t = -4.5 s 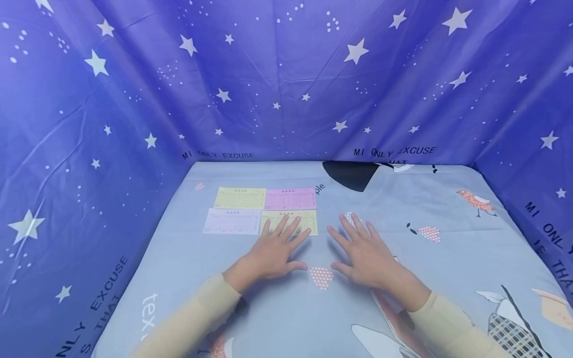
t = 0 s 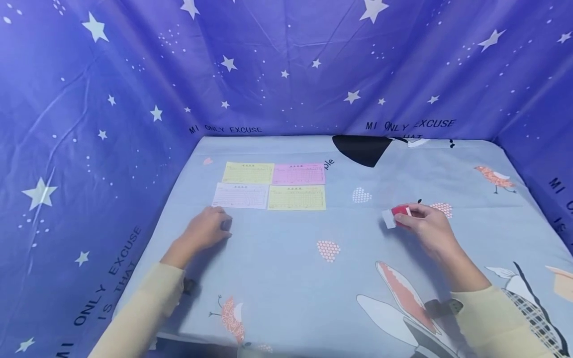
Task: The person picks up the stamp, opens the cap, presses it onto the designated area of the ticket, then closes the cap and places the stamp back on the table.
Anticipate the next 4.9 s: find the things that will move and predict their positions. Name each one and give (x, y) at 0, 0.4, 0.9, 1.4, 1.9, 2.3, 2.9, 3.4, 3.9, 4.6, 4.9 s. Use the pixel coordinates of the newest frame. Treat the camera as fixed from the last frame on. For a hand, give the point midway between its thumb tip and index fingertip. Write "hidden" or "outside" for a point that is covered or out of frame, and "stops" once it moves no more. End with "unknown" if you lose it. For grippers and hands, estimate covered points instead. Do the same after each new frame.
left hand: (233, 232) (224, 226) (225, 225) (224, 226) (244, 218) (263, 212) (273, 212) stops

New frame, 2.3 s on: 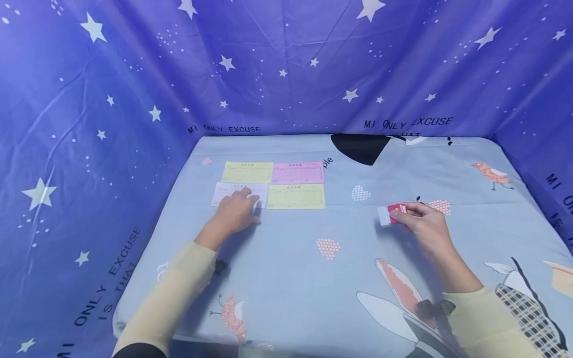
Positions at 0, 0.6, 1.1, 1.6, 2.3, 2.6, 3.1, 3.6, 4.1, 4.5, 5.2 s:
yellow ticket: (296, 197) (296, 197) (296, 197) (296, 197) (297, 196) (297, 197) (301, 203) (302, 206) (304, 209) (306, 213) (313, 220)
left hand: (263, 211) (272, 211) (275, 208) (277, 209) (277, 209) (276, 210) (278, 216) (279, 219) (281, 223) (282, 226) (288, 232)

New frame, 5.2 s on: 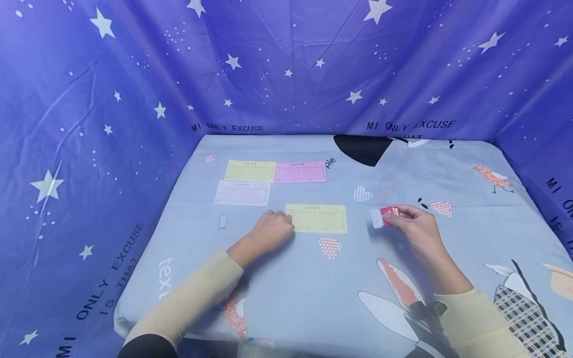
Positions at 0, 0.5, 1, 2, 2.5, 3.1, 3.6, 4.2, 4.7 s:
red stamp: (385, 217) (383, 217) (381, 218) (372, 222) (356, 229) (350, 230) stops
left hand: (290, 231) (296, 237) stops
right hand: (395, 212) (393, 212) (390, 214) (379, 217) (359, 225) (350, 231) stops

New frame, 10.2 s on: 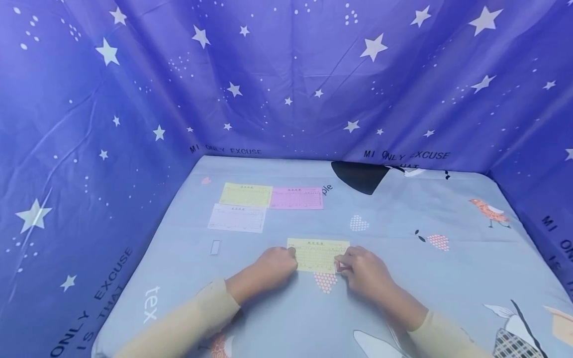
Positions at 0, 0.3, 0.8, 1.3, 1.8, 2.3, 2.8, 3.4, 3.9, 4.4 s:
red stamp: (341, 265) (341, 265) (340, 264) (360, 253) (391, 250) (412, 260) (416, 262) (422, 268) (425, 268) (430, 269)
yellow ticket: (318, 256) (318, 256) (318, 256) (318, 256) (318, 256) (318, 256) (322, 258) (333, 253) (347, 244) (357, 223)
left hand: (293, 269) (293, 267) (292, 267) (295, 264) (296, 265) (298, 241) (295, 245) (305, 240) (320, 225) (332, 205)
right hand: (343, 267) (343, 267) (344, 264) (358, 255) (392, 247) (412, 258) (418, 261) (425, 267) (427, 267) (431, 268)

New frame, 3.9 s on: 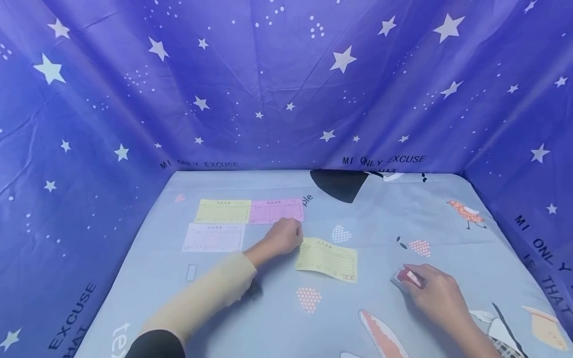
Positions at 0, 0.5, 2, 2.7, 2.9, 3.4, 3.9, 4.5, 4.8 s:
red stamp: (407, 278) (413, 279) (418, 278) (418, 279) (419, 280) (421, 281) (419, 280) (406, 274) (406, 273)
yellow ticket: (328, 260) (337, 235) (337, 212) (339, 213) (342, 212) (348, 211) (348, 210) (342, 210) (342, 210)
left hand: (300, 240) (312, 217) (313, 211) (344, 200) (351, 198) (352, 195) (348, 195) (266, 205) (267, 205)
right hand: (410, 277) (414, 277) (421, 278) (420, 278) (421, 279) (423, 279) (421, 278) (407, 273) (408, 273)

